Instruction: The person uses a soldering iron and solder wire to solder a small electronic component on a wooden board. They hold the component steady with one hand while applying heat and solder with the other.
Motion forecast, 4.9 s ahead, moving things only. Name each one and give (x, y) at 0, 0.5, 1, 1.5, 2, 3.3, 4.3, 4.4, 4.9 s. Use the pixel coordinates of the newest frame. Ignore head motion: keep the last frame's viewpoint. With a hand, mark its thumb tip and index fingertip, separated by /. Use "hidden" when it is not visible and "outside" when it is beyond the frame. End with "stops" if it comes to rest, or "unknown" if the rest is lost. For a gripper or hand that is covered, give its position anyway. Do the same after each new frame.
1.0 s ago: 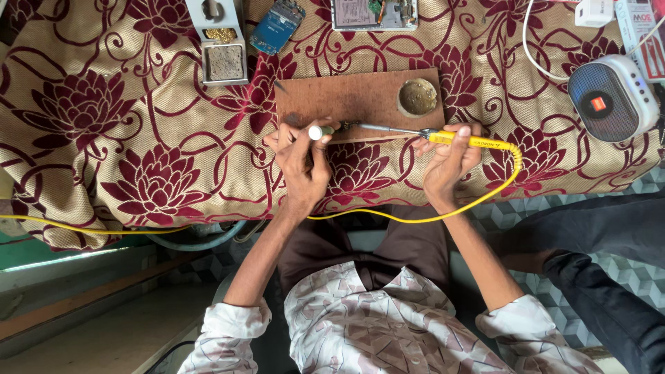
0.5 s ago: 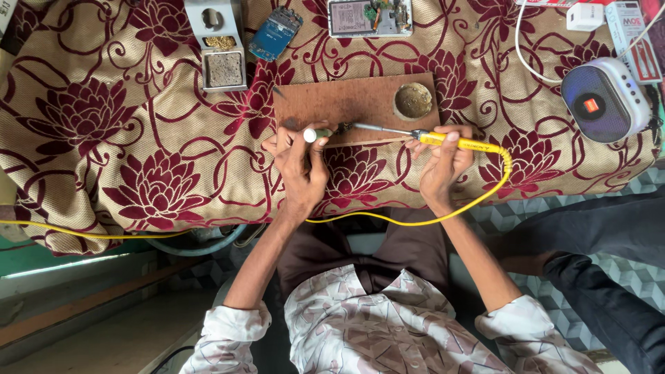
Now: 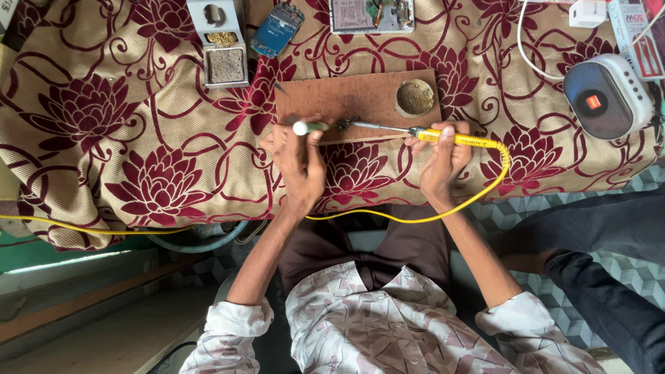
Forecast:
green solder wire tube with white cap: (309, 128) (309, 123) (311, 127) (324, 145) (340, 147) (328, 135) (333, 134) stops
small dark electronic component: (344, 124) (349, 122) (352, 114) (364, 125) (363, 123) (358, 122) stops
left hand: (318, 128)/(321, 117) (323, 129)/(323, 127) (316, 133)/(320, 120) (329, 142)/(335, 131) (332, 148)/(348, 136) (328, 140)/(335, 127) stops
right hand: (449, 130)/(435, 130) (450, 129)/(436, 127) (459, 130)/(443, 124) (464, 134)/(448, 124) (472, 134)/(452, 123) (474, 131)/(452, 128) stops

